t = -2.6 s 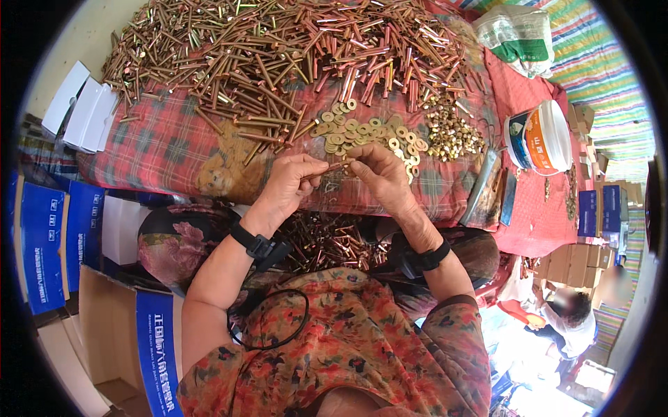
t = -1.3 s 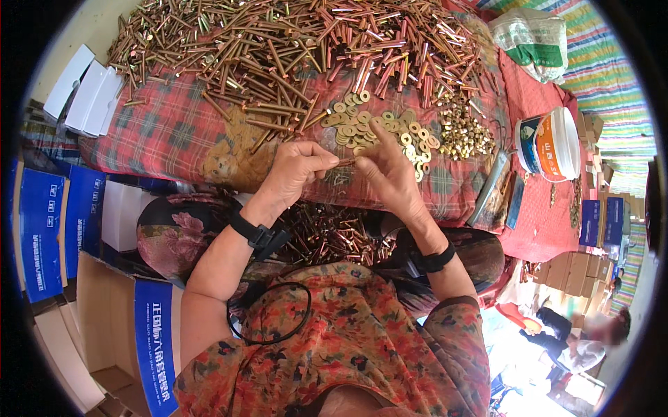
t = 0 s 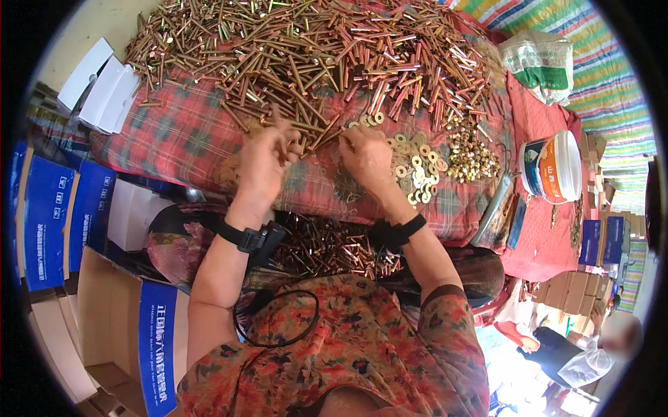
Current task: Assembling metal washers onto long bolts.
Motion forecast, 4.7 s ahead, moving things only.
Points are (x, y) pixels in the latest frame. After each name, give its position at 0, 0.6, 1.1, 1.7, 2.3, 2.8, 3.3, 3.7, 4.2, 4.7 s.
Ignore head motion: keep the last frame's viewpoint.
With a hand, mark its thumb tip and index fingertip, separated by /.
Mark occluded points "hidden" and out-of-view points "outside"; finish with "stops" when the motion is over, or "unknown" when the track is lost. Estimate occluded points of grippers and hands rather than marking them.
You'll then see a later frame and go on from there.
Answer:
long brass bolt: (280, 123) (333, 171) (331, 156) (341, 163) (346, 170) (336, 169) (348, 175) (349, 176) (354, 182) (349, 185)
copper-colored sleeve: (377, 99) (377, 99) (376, 97) (386, 144) (356, 167) (345, 164) (358, 173) (360, 175) (360, 182) (357, 185)
small brass cone nut: hidden hidden hidden hidden hidden hidden (382, 167) (374, 171) (374, 179) (370, 183)
left hand: (285, 135)/(289, 124) (333, 164)/(334, 169) (325, 156)/(327, 160) (338, 163)/(340, 163) (345, 167)/(346, 170) (335, 163)/(337, 165) (344, 170)/(346, 172) (342, 172)/(343, 175) (353, 176)/(352, 179) (348, 180)/(346, 182)
right hand: (341, 141)/(346, 137) (345, 169)/(347, 164) (379, 102)/(396, 91) (384, 145)/(401, 132) (377, 154)/(373, 149) (449, 149)/(450, 141) (390, 167)/(385, 159) (374, 175)/(373, 165) (378, 174)/(379, 156) (370, 178)/(381, 141)

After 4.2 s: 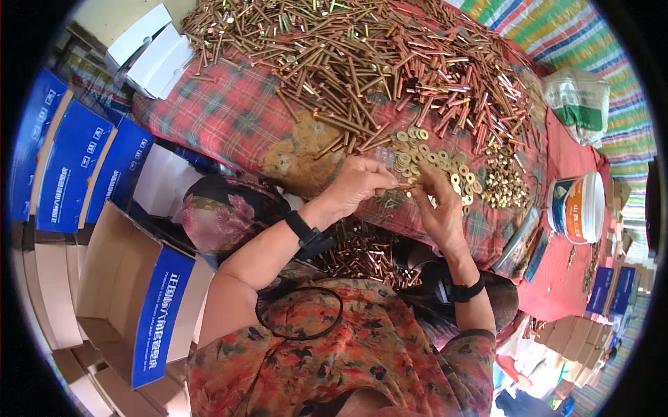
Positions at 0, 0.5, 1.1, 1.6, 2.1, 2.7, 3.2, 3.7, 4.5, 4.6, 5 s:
long brass bolt: hidden hidden hidden (358, 112) (356, 114) (366, 154) (378, 161) (372, 157) (375, 168) (373, 171) (383, 173)
flat brass washer: hidden hidden hidden hidden (396, 136) (397, 139) (393, 152) (379, 154) (384, 169) (381, 172) hidden
copper-colored sleeve: hidden hidden (420, 111) (420, 111) (420, 111) (420, 111) (420, 111) (423, 109) (403, 170) (398, 173) (392, 172)
left hand: (395, 181)/(393, 183) (389, 184)/(386, 186) (363, 141)/(359, 128) (360, 137)/(360, 131) (354, 119)/(362, 116) (366, 153)/(370, 150) (375, 160)/(377, 159) (371, 154)/(370, 155) (377, 156)/(377, 160) (378, 155)/(378, 160) (387, 172)/(386, 178)
right hand: (420, 182)/(422, 166) (409, 186)/(425, 153) (408, 163)/(411, 157) (400, 145)/(403, 139) (398, 141)/(403, 131) (401, 138)/(406, 135) (396, 157)/(401, 155) (417, 116)/(428, 115) (418, 175)/(413, 168) (414, 178)/(409, 171) (459, 152)/(461, 154)

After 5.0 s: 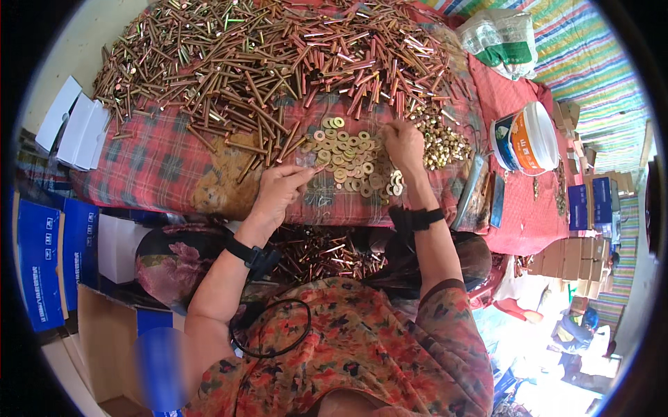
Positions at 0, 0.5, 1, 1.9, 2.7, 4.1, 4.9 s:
long brass bolt: (309, 174) (305, 172) (300, 178) (326, 175) (333, 178) (328, 181) (343, 173)
copper-colored sleeve: (315, 171) (314, 167) (310, 175) (337, 173) (345, 176) (340, 181) (356, 172)
small brass cone nut: hidden hidden hidden (357, 156) (355, 168) (346, 177) (368, 170)
left hand: (312, 172)/(313, 178) (305, 169)/(302, 176) (304, 168)/(303, 172) (325, 166)/(325, 169) (330, 169)/(327, 172) (327, 175)/(326, 177) (338, 174)/(336, 175)
right hand: (384, 128)/(387, 128) (400, 115)/(410, 111) (412, 136)/(415, 131) (358, 164)/(356, 154) (358, 170)/(359, 161) (354, 173)/(355, 178) (378, 167)/(365, 169)

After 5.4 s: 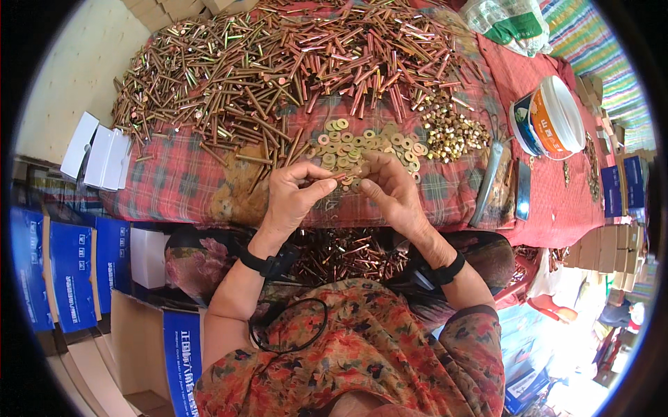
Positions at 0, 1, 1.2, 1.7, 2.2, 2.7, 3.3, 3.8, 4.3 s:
long brass bolt: hidden hidden (254, 161) (296, 161) (309, 171) (317, 174) (299, 187) (297, 173) (322, 169)
flat brass washer: hidden hidden (345, 124) (326, 140) (340, 165) (339, 160) (299, 176) hidden hidden
copper-colored sleeve: hidden hidden hidden hidden hidden hidden hidden (352, 87) (351, 146)
left hand: (333, 184)/(332, 179) (272, 153)/(261, 153) (268, 157)/(261, 156) (289, 169)/(297, 151) (304, 166)/(299, 156) (309, 177)/(307, 174) (300, 174)/(304, 182) (295, 168)/(300, 176) (313, 170)/(311, 176)
right hand: (364, 179)/(363, 163) (350, 149)/(358, 147) (346, 126)/(350, 123) (329, 140)/(330, 138) (344, 167)/(343, 163) (341, 163)/(343, 157) (312, 175)/(309, 165) (348, 111)/(346, 102) (374, 131)/(371, 130)

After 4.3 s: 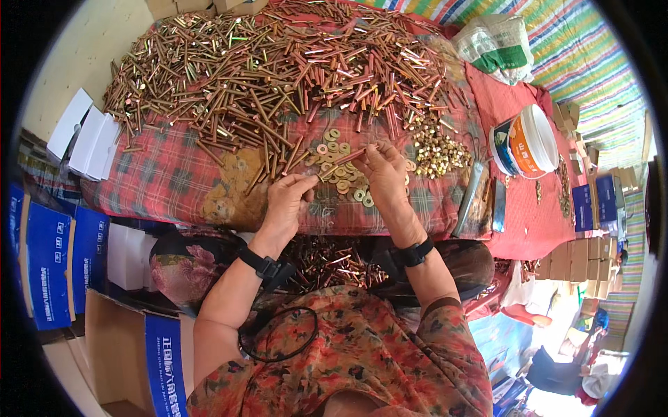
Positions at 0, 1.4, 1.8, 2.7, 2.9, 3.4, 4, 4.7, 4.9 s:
long brass bolt: (323, 176) (320, 183) (335, 185) (327, 199) (326, 199) (325, 199) (328, 200) (331, 198) (321, 206)
copper-colored sleeve: (351, 157) (327, 180) (341, 182) (331, 196) (332, 196) (330, 197) (332, 198) (336, 197) (326, 203)
small brass cone nut: hidden hidden (359, 168) (346, 188) (343, 188) (345, 192) (342, 196) (344, 194) (348, 196)
left hand: (314, 177)/(311, 183) (320, 174)/(317, 181) (334, 180)/(329, 184) (327, 187)/(332, 189) (326, 189)/(324, 192) (318, 187)/(322, 190) (320, 194)/(314, 199) (322, 191)/(316, 197) (319, 195)/(315, 203)
right hand: (374, 145)/(370, 144) (404, 143)/(408, 136) (363, 173)/(363, 165) (353, 192)/(354, 184) (350, 192)/(350, 187) (350, 200)/(350, 190) (346, 200)/(347, 196) (348, 198)/(349, 173) (342, 202)/(344, 172)

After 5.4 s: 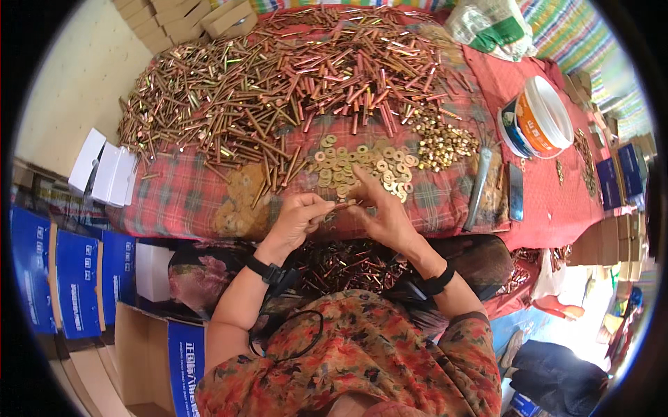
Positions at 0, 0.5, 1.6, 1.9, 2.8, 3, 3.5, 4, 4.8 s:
long brass bolt: (334, 208) (334, 265) hidden hidden hidden hidden hidden hidden hidden
long brass bolt: hidden hidden (309, 177) (306, 187) (315, 186) (318, 184) (318, 192) (310, 189) (324, 190)
flat brass washer: hidden hidden (323, 161) (307, 184) (315, 186) (317, 185) hidden hidden hidden
copper-colored sleeve: (340, 206) (333, 262) hidden hidden hidden hidden hidden hidden hidden
copper-colored sleeve: hidden hidden hidden hidden (348, 159) (341, 169) (326, 187) (318, 184) (332, 187)
small brass cone nut: (353, 203) (326, 246) hidden hidden hidden hidden hidden hidden hidden
left hand: (329, 203)/(324, 212) (325, 203)/(319, 200) (304, 183)/(310, 186) (302, 184)/(312, 193) (310, 186)/(315, 188) (313, 181)/(317, 183) (317, 188)/(320, 188) (309, 187)/(309, 190) (317, 190)/(318, 193)
right hand: (353, 206)/(356, 169) (351, 190)/(362, 195) (327, 166)/(328, 163) (329, 159)/(330, 155) (342, 161)/(362, 143) (336, 172)/(352, 154) (423, 143)/(421, 138) (420, 145)/(424, 142) (349, 179)/(345, 173)

